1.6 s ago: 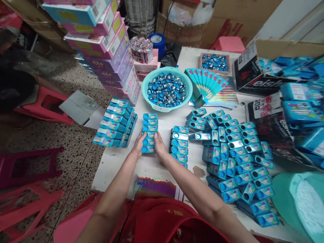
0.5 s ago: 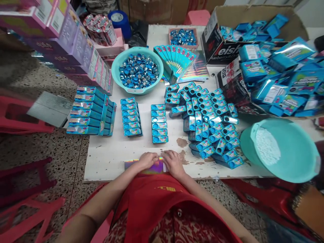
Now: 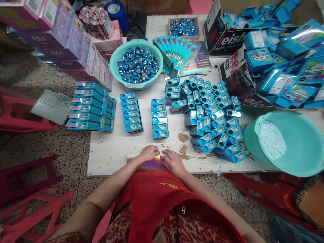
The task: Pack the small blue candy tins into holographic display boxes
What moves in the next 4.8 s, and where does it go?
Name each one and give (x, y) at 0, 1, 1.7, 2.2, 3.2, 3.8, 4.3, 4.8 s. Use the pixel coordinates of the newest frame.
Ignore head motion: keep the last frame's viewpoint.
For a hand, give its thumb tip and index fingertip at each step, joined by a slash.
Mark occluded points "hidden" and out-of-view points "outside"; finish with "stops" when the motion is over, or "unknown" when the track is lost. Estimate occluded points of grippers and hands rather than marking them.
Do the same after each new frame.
left hand: (158, 152)/(158, 155) (153, 138)/(154, 136) (154, 138)/(153, 132) (155, 154)/(154, 160) (155, 151)/(155, 154) (152, 127)/(154, 126) (151, 130)/(152, 124) (150, 158)/(151, 161)
right hand: (163, 161)/(162, 158) (161, 135)/(163, 137) (162, 131)/(168, 131) (159, 159)/(156, 155) (161, 160)/(161, 162) (160, 127)/(161, 129) (162, 125)/(167, 122) (158, 154)/(155, 150)

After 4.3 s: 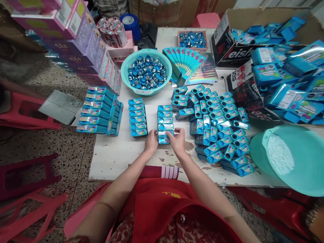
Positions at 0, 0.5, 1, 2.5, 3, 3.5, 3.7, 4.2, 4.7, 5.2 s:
holographic sticker sheet: (156, 172) (153, 171) (153, 169) (157, 169) (153, 167) (153, 166) (154, 166) (154, 166) (154, 168) (156, 169)
small holographic sticker: hidden hidden hidden hidden hidden hidden hidden hidden (158, 159) (161, 124)
left hand: (157, 135)/(158, 129) (155, 163)/(155, 167) (155, 159)/(155, 164) (158, 138)/(162, 135) (151, 159)/(150, 164) (150, 158)/(151, 161) (151, 157)/(151, 160) (151, 157)/(151, 160) (153, 154)/(156, 154) (156, 123)/(158, 121)
right hand: (168, 130)/(174, 128) (164, 160)/(160, 156) (161, 168)/(159, 167) (172, 123)/(175, 122) (157, 166)/(153, 161) (156, 168)/(156, 167) (158, 165)/(157, 161) (156, 164)/(154, 160) (162, 159)/(162, 163) (167, 122)/(167, 125)

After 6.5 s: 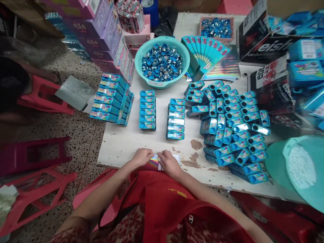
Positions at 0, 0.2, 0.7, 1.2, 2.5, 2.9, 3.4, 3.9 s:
small holographic sticker: hidden hidden hidden hidden hidden hidden (158, 156) (173, 102)
left hand: (153, 154)/(152, 158) (153, 153)/(153, 156) (154, 151)/(154, 154) (168, 125)/(168, 128) (149, 153)/(148, 158) (149, 152)/(150, 156) (158, 155)/(160, 148) (166, 100)/(169, 99)
right hand: (159, 160)/(156, 154) (159, 161)/(154, 156) (159, 160)/(159, 162) (174, 123)/(175, 126) (153, 160)/(150, 154) (155, 161)/(152, 157) (161, 154)/(162, 156) (177, 101)/(177, 103)

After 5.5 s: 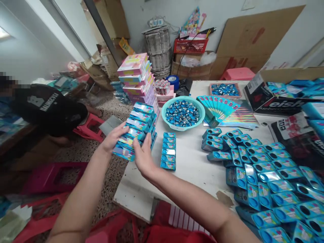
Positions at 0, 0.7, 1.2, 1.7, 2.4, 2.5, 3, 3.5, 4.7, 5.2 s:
display box of six blue candy tins: (169, 151) (170, 151) (188, 159) stops
holographic sticker sheet: (181, 220) (181, 220) (181, 220) (188, 219) (189, 221) (189, 220) (188, 221) (189, 226) (189, 226) (190, 221)
small holographic sticker: hidden hidden hidden hidden hidden hidden hidden (182, 192) (188, 177) (190, 178)
left hand: (133, 127)/(137, 121) (158, 150)/(163, 147) (177, 182)/(178, 173) (172, 206)/(171, 207) (171, 204)/(168, 203) (170, 203)/(168, 203) (170, 201)/(168, 202) (182, 195)/(182, 198) (184, 177)/(184, 174) (175, 206)/(174, 212)
right hand: (132, 137)/(146, 129) (176, 152)/(176, 151) (200, 180)/(201, 173) (211, 218)/(207, 215) (178, 206)/(176, 198) (170, 205)/(170, 198) (171, 207)/(171, 209) (190, 191)/(189, 194) (191, 174)/(198, 175) (181, 211)/(177, 203)

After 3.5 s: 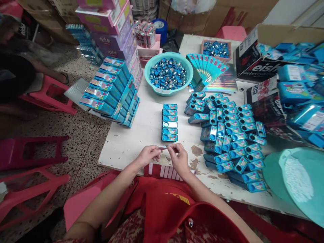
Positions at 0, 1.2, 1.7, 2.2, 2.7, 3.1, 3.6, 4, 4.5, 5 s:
small holographic sticker: (163, 148) (168, 138) (170, 138) (170, 138) hidden hidden hidden hidden hidden hidden
small holographic sticker: hidden hidden hidden hidden (166, 145) (167, 130) (168, 130) (171, 130) (171, 130) hidden
left hand: (162, 151)/(163, 153) (165, 137)/(165, 136) (156, 160)/(155, 165) (156, 157)/(156, 160) (165, 147)/(165, 151) (162, 128)/(163, 126) (158, 138)/(161, 134) (153, 159)/(151, 164) (156, 154)/(154, 157) (167, 126)/(165, 125)
right hand: (169, 146)/(168, 149) (171, 135)/(178, 135) (161, 163)/(158, 158) (160, 166)/(159, 166) (168, 144)/(169, 146) (171, 130)/(171, 132) (175, 130)/(177, 127) (156, 167)/(154, 161) (159, 161)/(159, 164) (170, 126)/(171, 127)

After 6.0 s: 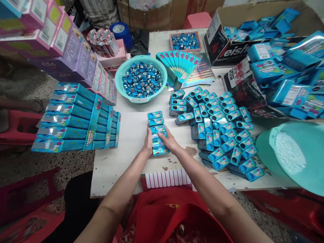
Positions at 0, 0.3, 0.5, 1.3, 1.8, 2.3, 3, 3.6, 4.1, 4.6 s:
display box of six blue candy tins: (158, 133) (181, 143) stops
holographic sticker sheet: (166, 179) (166, 179) (166, 179) (176, 182) (176, 182) (177, 182) (174, 184) (174, 184) (174, 184) (189, 200)
small holographic sticker: hidden hidden hidden hidden hidden (155, 172) (183, 141) (182, 138) (184, 146) (184, 146)
right hand: (159, 135)/(161, 128) (183, 148)/(187, 141) (184, 168)/(194, 158) (176, 181)/(172, 173) (157, 178)/(156, 168) (156, 177)/(155, 175) (189, 143)/(188, 144) (188, 139)/(191, 141) (198, 155)/(198, 149) (208, 206)/(207, 203)

